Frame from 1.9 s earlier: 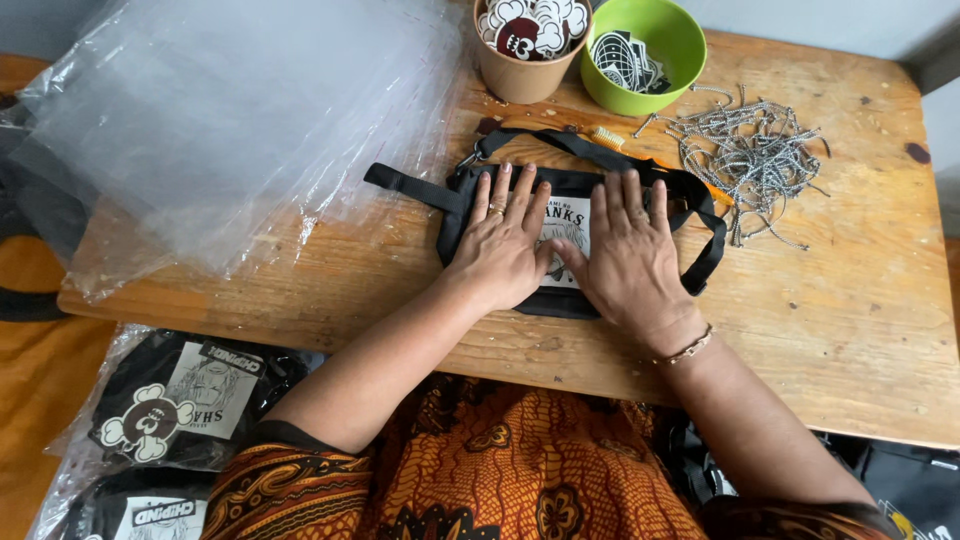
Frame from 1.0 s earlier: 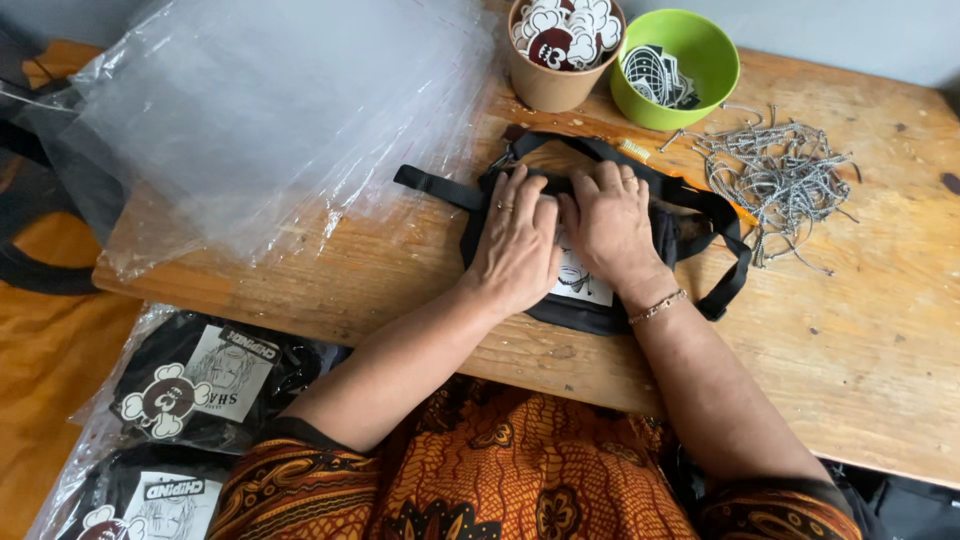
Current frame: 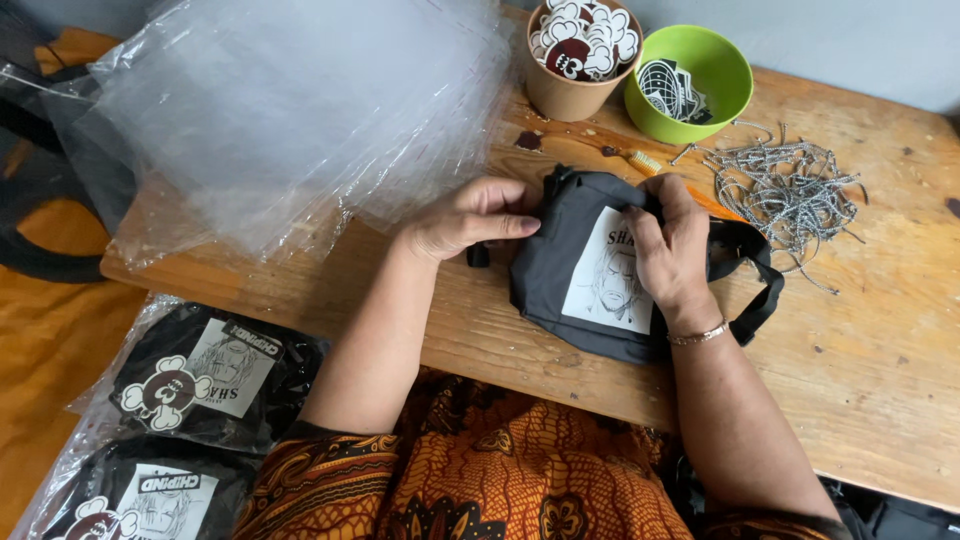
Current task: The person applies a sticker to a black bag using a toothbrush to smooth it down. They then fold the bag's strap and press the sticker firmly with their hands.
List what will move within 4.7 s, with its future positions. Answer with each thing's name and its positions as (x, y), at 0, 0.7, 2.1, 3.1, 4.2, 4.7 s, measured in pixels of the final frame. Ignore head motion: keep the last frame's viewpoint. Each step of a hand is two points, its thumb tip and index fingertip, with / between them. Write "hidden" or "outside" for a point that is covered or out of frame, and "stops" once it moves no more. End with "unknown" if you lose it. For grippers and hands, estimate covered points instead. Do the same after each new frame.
black shoulder bag with white Shanks print: (603, 270) (606, 279) (597, 307) (583, 303) stops
left hand: (534, 230)/(549, 217) (546, 253)/(554, 229) (564, 267)/(579, 231) (564, 221)/(547, 171) (604, 279)/(604, 231) (607, 277)/(595, 219)
right hand: (636, 207)/(635, 198) (623, 221)/(621, 212) (568, 273)/(567, 231) (577, 258)/(584, 229) (678, 213)/(688, 199) (832, 196)/(839, 168)

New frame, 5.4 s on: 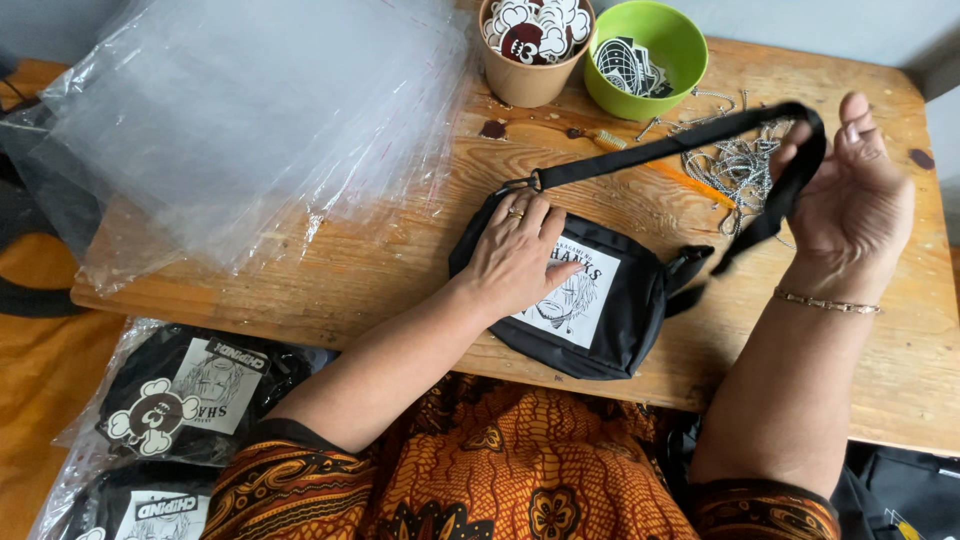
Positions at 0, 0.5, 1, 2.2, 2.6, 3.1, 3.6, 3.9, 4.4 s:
left hand: (583, 268)/(559, 212) (576, 259)/(555, 209) (574, 254)/(551, 208) (565, 261)/(553, 210) (561, 251)/(555, 223) (560, 247)/(546, 234) (562, 247)/(552, 238) (564, 252)/(546, 236) (557, 237)/(541, 230)
right hand: (846, 132)/(854, 107) (685, 185)/(712, 124) (658, 234)/(705, 256) (653, 181)/(670, 162) (587, 245)/(587, 227) (597, 200)/(600, 199) (593, 198)/(580, 175) (584, 206)/(590, 188) (601, 199)/(614, 184)

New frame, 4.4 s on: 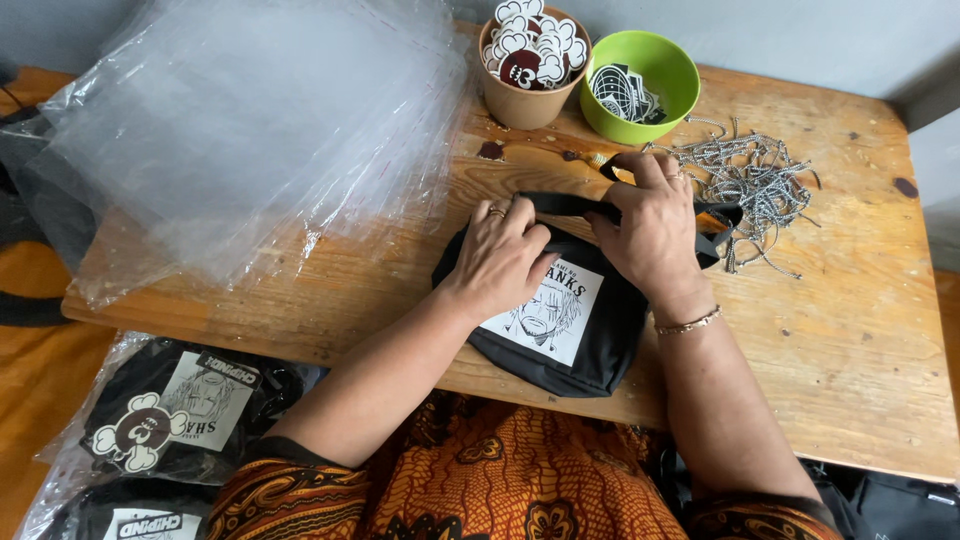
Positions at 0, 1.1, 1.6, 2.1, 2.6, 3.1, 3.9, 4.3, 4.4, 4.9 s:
left hand: (551, 257)/(535, 250) (555, 259)/(539, 240) (551, 262)/(536, 241) (553, 258)/(539, 236) (555, 257)/(548, 238) (558, 249)/(540, 247) (556, 252)/(519, 239) (555, 236)/(521, 218) stops
right hand: (595, 221)/(607, 206) (673, 207)/(660, 183) (599, 234)/(601, 223) (616, 238)/(608, 240) (606, 263)/(591, 264) (593, 250)/(592, 257) (573, 263)/(569, 246) (559, 264)/(567, 222) (561, 260)/(573, 221) (569, 248)/(568, 226)

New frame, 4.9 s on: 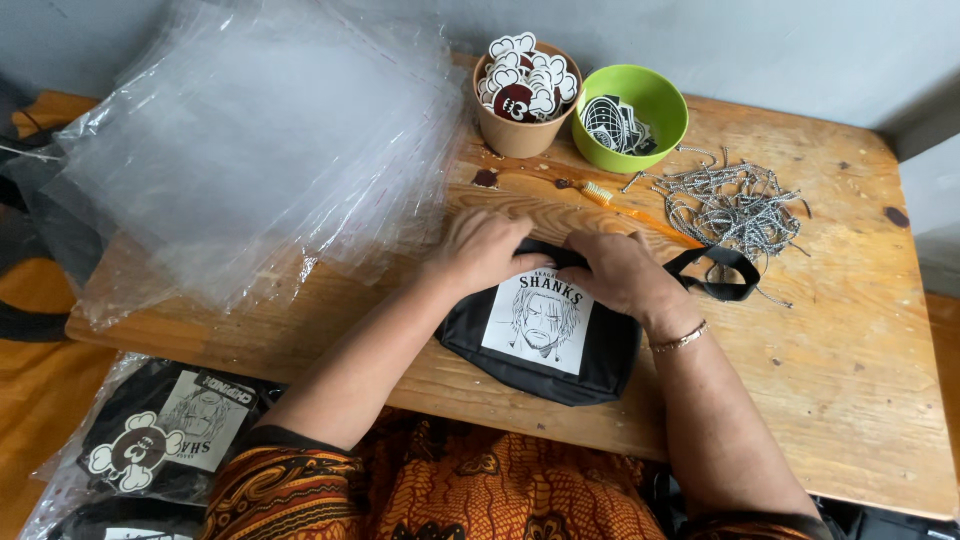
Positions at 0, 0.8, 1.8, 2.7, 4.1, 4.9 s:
left hand: (549, 267)/(517, 249) (518, 256)/(507, 233) (596, 272)/(562, 263) (590, 276)/(588, 271) (628, 294)/(600, 202) (579, 210)/(580, 209)
right hand: (561, 275)/(561, 252) (551, 268)/(575, 269) (651, 301)/(654, 252) (681, 212)/(679, 172) (699, 219)/(694, 177) (610, 249)/(620, 198)

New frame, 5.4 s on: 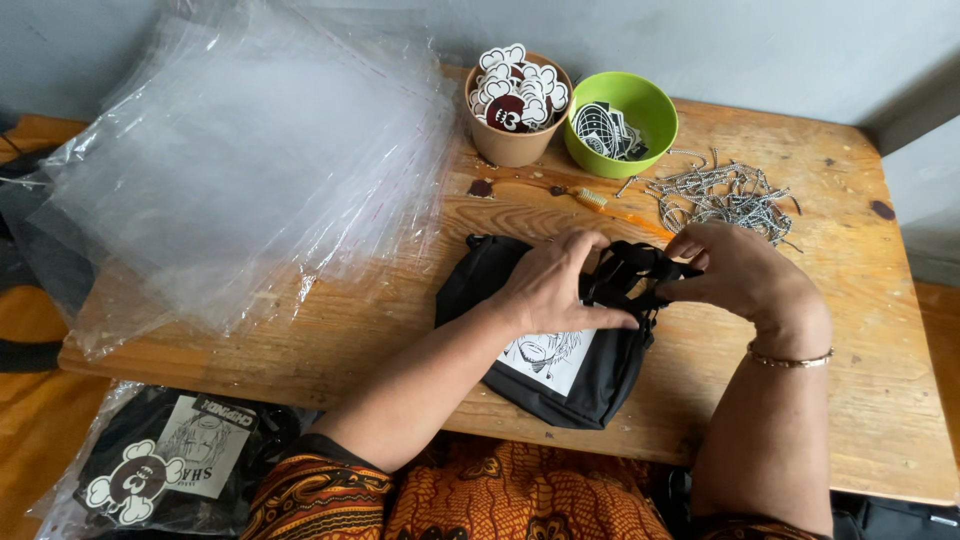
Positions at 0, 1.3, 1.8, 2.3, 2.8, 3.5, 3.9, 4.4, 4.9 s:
black shoulder bag with white Shanks print: (542, 332) (544, 334) (539, 331) (538, 331) (539, 325) (546, 343) (539, 344) (538, 354) (548, 355)
left hand: (629, 324)/(604, 246) (593, 243)/(594, 249) (565, 225)/(575, 217) (590, 243)/(580, 262) (620, 302)/(586, 260) (586, 299)/(580, 280) (579, 298)/(576, 276) (550, 292)/(542, 275) (571, 283)/(563, 275)
right hand: (660, 294)/(665, 263) (609, 250)/(613, 198) (621, 242)/(626, 239) (598, 196)/(605, 208) (596, 193)/(600, 203) (583, 237)/(592, 212) (588, 231)/(594, 212) (556, 254)/(565, 232) (573, 246)/(558, 229)

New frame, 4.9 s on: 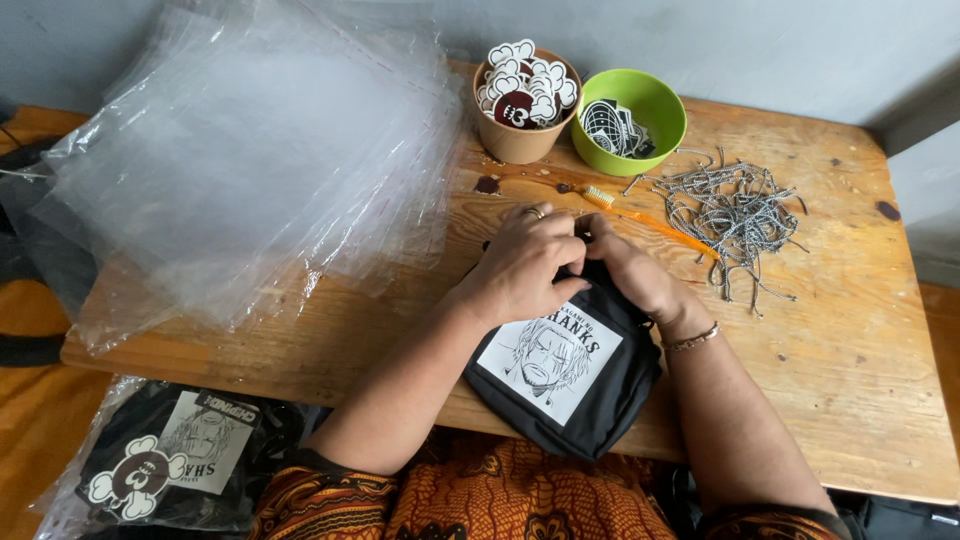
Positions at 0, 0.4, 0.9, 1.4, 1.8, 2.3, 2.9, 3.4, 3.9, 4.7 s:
black shoulder bag with white Shanks print: (555, 354) (550, 347) (565, 358) (571, 343) (567, 338) (560, 339) (558, 353) (567, 354) (570, 360) (570, 363)
left hand: (580, 282)/(572, 274) (587, 280)/(571, 269) (591, 288)/(576, 279) (579, 265)/(565, 256) (575, 262)/(559, 256) (569, 244)/(547, 252) (563, 232)/(546, 232) (575, 227)/(568, 218) (590, 237)/(579, 231) (594, 239)/(579, 233)
right hand: (581, 245)/(565, 228) (583, 248)/(563, 248) (580, 267)/(573, 281) (572, 275)/(562, 260) (578, 274)/(572, 276) (556, 286)/(551, 246) (542, 298)/(549, 281) (545, 309)/(550, 291) (543, 319)/(549, 288) (548, 320)/(541, 299)

